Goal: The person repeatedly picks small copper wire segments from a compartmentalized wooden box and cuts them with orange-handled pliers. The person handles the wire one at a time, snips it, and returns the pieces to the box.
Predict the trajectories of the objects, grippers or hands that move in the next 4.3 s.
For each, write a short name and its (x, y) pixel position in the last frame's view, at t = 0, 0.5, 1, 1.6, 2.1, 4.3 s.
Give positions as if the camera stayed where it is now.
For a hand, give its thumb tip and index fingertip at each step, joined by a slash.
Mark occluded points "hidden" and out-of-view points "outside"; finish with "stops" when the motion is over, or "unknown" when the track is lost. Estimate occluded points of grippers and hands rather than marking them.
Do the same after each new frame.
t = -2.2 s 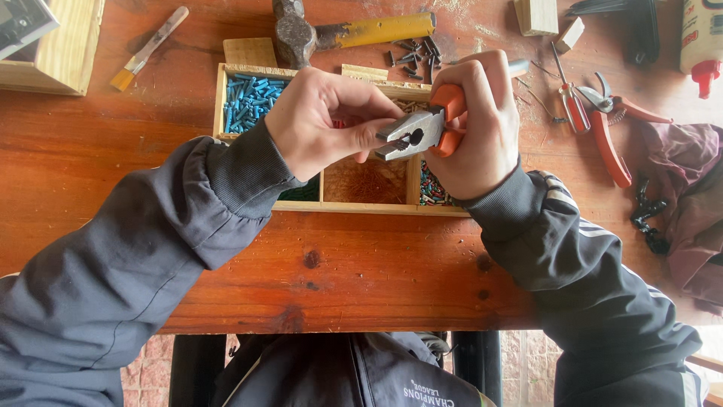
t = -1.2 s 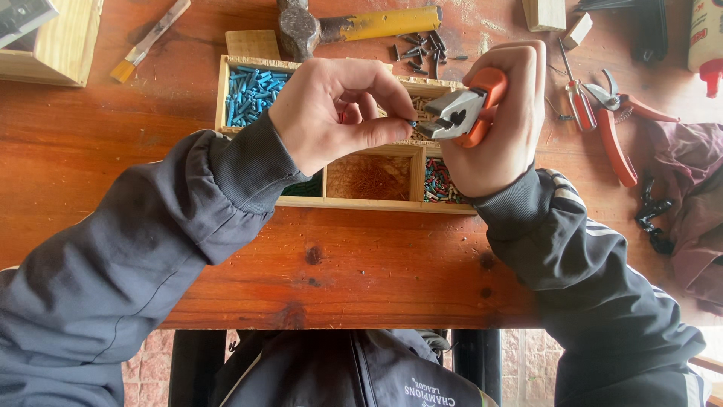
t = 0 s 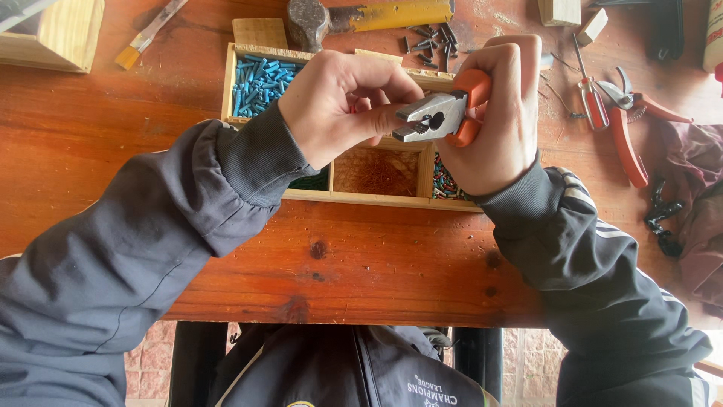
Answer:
orange-handled pliers: (461, 110) (460, 113) (463, 112) (459, 113) (456, 115) (537, 153)
left hand: (420, 120)/(419, 114) (416, 116)/(421, 119) (418, 125)/(419, 114) (417, 129)/(417, 116) (417, 127)/(416, 116) (356, 67)/(376, 94)
right hand: (454, 107)/(470, 82) (456, 110)/(464, 91) (460, 105)/(468, 92) (457, 107)/(463, 92) (457, 111)/(459, 98) (501, 97)/(522, 117)

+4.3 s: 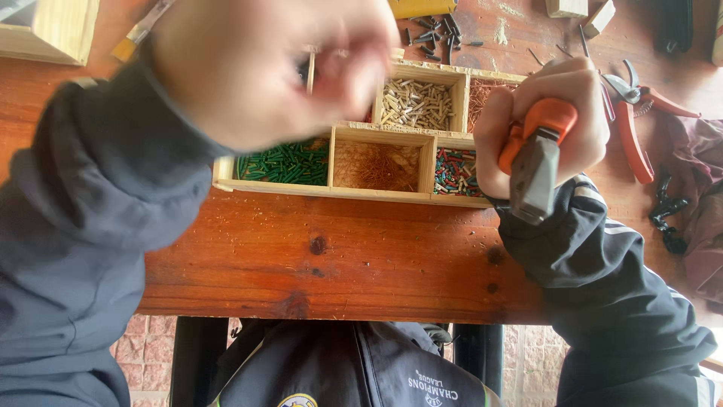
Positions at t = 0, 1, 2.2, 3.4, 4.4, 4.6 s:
orange-handled pliers: (540, 147) (600, 26) (602, 27) (449, 134) stops
left hand: (353, 57)/(374, 85) (447, 146)/(448, 187) (473, 144)/(463, 153) (391, 145)/(403, 125) stops
right hand: (504, 89)/(525, 109) outside/(572, 19) (573, 5)/(572, 27) (442, 108)/(458, 93) (437, 125)/(445, 107) (442, 97)/(451, 113)

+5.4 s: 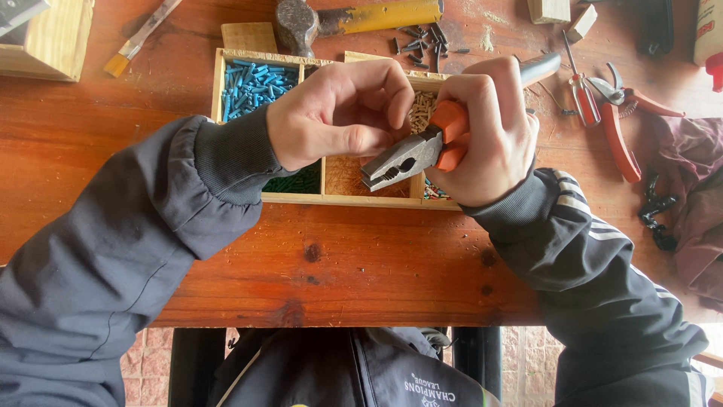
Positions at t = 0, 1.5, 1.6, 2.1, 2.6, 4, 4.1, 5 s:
left hand: (385, 143)/(391, 124) (395, 147)/(383, 123) (392, 141)/(380, 114) (378, 142)/(378, 109) (381, 143)/(380, 111) (384, 150)/(384, 106) stops
right hand: (433, 116)/(447, 99) (432, 106)/(430, 118) (438, 103)/(435, 115) (428, 112)/(444, 98) (431, 107)/(439, 101) (443, 116)/(449, 98) (443, 113)/(447, 99) (438, 122)/(438, 103)

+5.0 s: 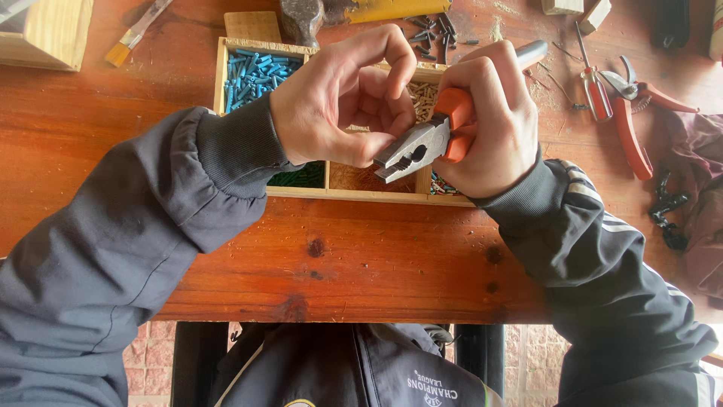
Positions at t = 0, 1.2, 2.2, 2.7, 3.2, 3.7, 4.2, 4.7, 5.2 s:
orange-handled pliers: (447, 129) (496, 100) (588, 88) (595, 80) (569, 81) (466, 114) (443, 122) (438, 130) (437, 128)
left hand: (389, 145)/(386, 94) (336, 68)/(350, 73) (461, 141)/(453, 167) (454, 158)/(447, 162) (460, 154)/(473, 149) (391, 125)/(403, 122) (393, 147)/(392, 133) (404, 145)/(397, 132) (403, 137)/(395, 128)
right hand: (445, 115)/(445, 95) (470, 69)/(498, 76) (557, 61)/(572, 62) (559, 54)/(576, 55) (535, 67)/(564, 47) (465, 102)/(469, 67) (457, 113)/(453, 82) (452, 107)/(449, 95) (452, 107)/(446, 105)

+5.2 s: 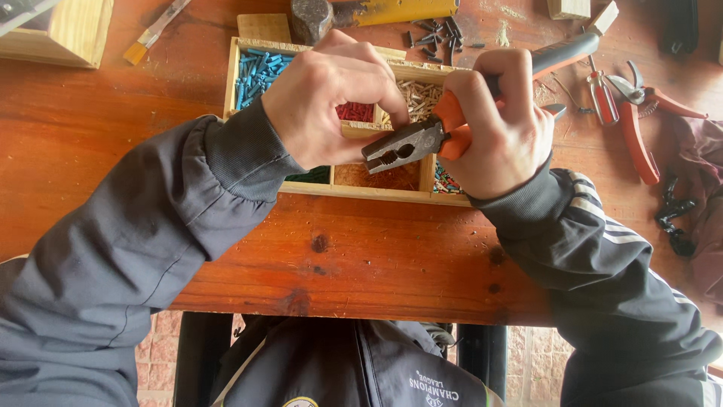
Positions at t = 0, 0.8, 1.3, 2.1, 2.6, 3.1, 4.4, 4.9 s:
orange-handled pliers: (443, 129) (450, 121) (451, 122) (455, 117) (453, 119) (454, 122) (448, 121) (452, 115)
left hand: (409, 137)/(401, 127) (409, 141)/(411, 125) (406, 142)/(411, 128) (391, 130)/(405, 129) (393, 135)/(404, 129) (399, 140)/(410, 126) (399, 121)/(405, 120) (403, 112)/(416, 110)
right hand: (458, 108)/(453, 106) (462, 114)/(456, 91) (453, 109)/(452, 96) (457, 115)/(455, 93) (456, 115)/(454, 94) (462, 113)/(452, 100) (463, 117)/(449, 105) (468, 112)/(456, 91)

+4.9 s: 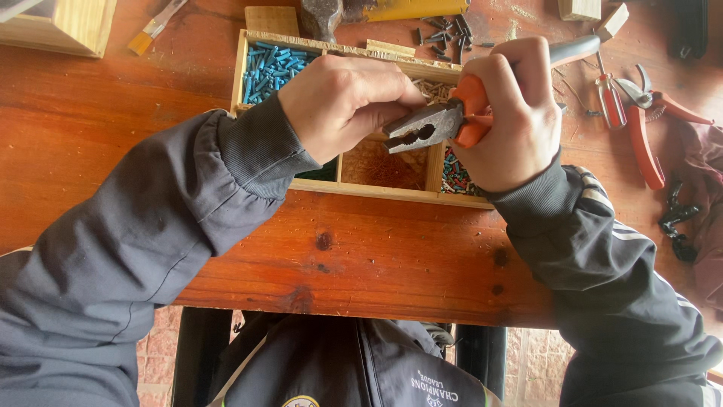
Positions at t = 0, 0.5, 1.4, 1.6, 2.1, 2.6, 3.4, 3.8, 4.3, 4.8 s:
left hand: (412, 111)/(426, 109) (409, 109)/(422, 105) (391, 125)/(412, 107) (405, 121)/(416, 114) (410, 122)/(423, 111) (414, 126)/(425, 110) (418, 127)/(429, 113) (416, 129)/(427, 115) (409, 127)/(422, 119) (407, 123)/(417, 117)
right hand: (476, 112)/(466, 91) (475, 118)/(464, 90) (477, 108)/(465, 96) (474, 104)/(465, 99) (470, 105)/(462, 100) (450, 101)/(464, 102) (444, 103)/(454, 105) (443, 103)/(453, 104) (443, 99)/(460, 98) (446, 95)/(462, 95)

